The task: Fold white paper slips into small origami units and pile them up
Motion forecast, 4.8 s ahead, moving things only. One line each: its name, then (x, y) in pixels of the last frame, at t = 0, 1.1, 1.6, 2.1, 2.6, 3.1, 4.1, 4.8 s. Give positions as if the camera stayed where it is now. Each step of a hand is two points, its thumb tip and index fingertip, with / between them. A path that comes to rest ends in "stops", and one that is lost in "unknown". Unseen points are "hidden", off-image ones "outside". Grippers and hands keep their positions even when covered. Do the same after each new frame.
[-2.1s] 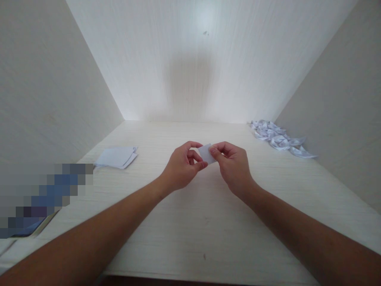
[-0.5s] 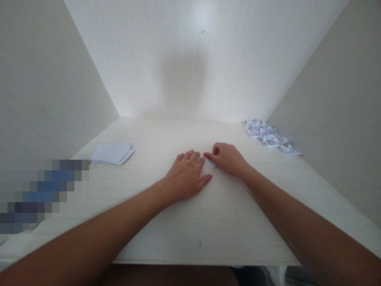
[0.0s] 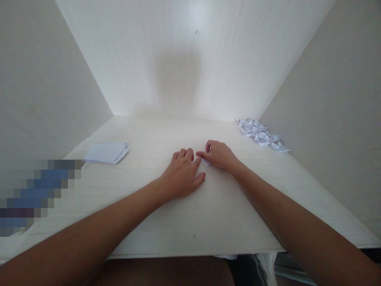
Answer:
left hand: (204, 172)/(199, 162) (199, 167)/(200, 167) (210, 175)/(206, 176) (198, 163)/(200, 163) (197, 162)/(204, 161) (199, 165)/(204, 164) (202, 178)/(200, 163) (208, 165)/(204, 152)
right hand: (198, 152)/(207, 153) (199, 151)/(203, 152) (200, 153)/(200, 153) (202, 153)/(202, 151) (205, 157)/(207, 155) (205, 157)/(208, 152) (206, 157)/(208, 155) (206, 154)/(209, 153)

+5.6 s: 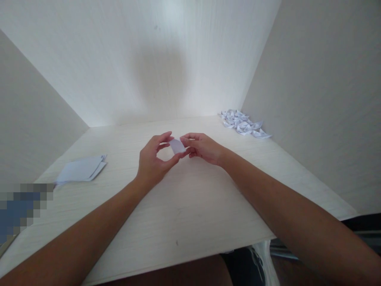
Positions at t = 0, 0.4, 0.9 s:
folded white paper slip: (177, 146) (177, 150) (167, 168)
left hand: (182, 153)/(172, 133) (184, 156)/(179, 142) (169, 166)/(163, 156)
right hand: (179, 139)/(180, 143) (179, 145)/(180, 148) (174, 167)/(171, 158)

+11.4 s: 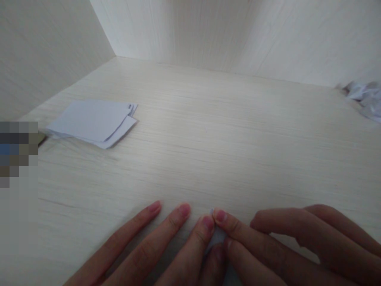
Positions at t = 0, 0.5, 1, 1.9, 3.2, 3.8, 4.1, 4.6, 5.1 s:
folded white paper slip: hidden hidden (216, 243) (217, 257) (272, 223) (270, 218) (271, 220) (286, 232) (295, 243)

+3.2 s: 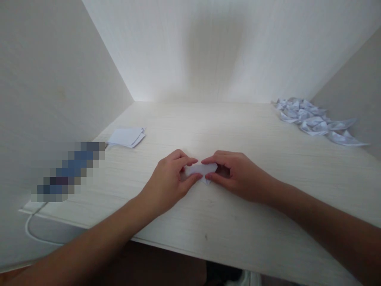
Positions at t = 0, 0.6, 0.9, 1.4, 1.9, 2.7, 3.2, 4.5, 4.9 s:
folded white paper slip: (201, 170) (203, 170) (205, 171) (207, 173) (207, 174) (207, 176) (208, 177) (205, 175) (209, 175)
left hand: (199, 174)/(200, 165) (198, 173)/(199, 166) (198, 173)/(200, 164) (200, 174)/(203, 174) (205, 178)/(209, 177) (209, 182)/(208, 183) (210, 184)/(208, 185) (216, 233)/(211, 177) (216, 221)/(207, 177)
right hand: (207, 173)/(200, 166) (207, 174)/(204, 163) (208, 175)/(205, 167) (208, 175)/(206, 172) (209, 175)/(207, 179) (211, 177)/(209, 182) (211, 177)/(209, 182) (221, 193)/(201, 192) (231, 196)/(216, 184)

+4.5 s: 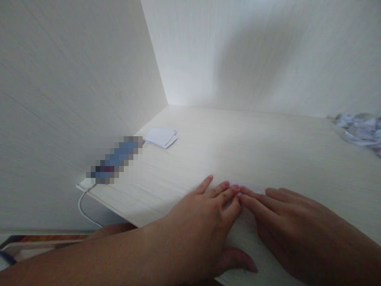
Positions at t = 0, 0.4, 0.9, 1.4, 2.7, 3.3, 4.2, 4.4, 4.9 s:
folded white paper slip: (243, 192) (246, 193) (241, 192) (246, 195) (255, 209) (266, 177) (271, 178) stops
left hand: (259, 270)/(251, 197) (258, 254)/(245, 195) (241, 216)/(234, 199) (240, 195)/(233, 194) (253, 211)/(243, 209) (263, 182)/(261, 174) (276, 185)/(276, 168) (277, 185)/(280, 169) (275, 184)/(280, 170)
right hand: (264, 219)/(236, 212) (275, 226)/(253, 205) (267, 212)/(264, 214) (259, 198)/(269, 208) (251, 202)/(240, 179) (272, 182)/(286, 169) (277, 185)/(275, 174) (278, 188)/(280, 175) (278, 188)/(284, 173)

